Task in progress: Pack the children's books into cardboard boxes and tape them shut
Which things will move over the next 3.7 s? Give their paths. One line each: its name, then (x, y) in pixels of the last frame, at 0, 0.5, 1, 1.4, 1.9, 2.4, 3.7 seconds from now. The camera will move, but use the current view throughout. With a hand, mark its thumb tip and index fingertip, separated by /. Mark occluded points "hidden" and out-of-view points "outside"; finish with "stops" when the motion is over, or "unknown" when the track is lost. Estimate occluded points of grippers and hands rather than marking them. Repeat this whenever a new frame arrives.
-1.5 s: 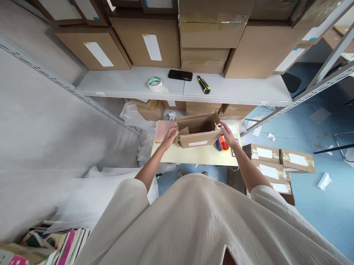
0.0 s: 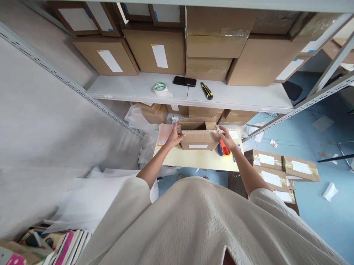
left hand: (187, 135)/(177, 122) (186, 136)/(184, 124) (185, 135)/(184, 127) (185, 131)/(185, 123) (182, 132)/(183, 123) (182, 131)/(183, 123) (196, 143)/(197, 136)
right hand: (219, 132)/(218, 126) (214, 135)/(220, 123) (213, 135)/(212, 129) (213, 131)/(212, 124) (211, 133)/(210, 125) (212, 135)/(210, 127) (223, 145)/(223, 146)

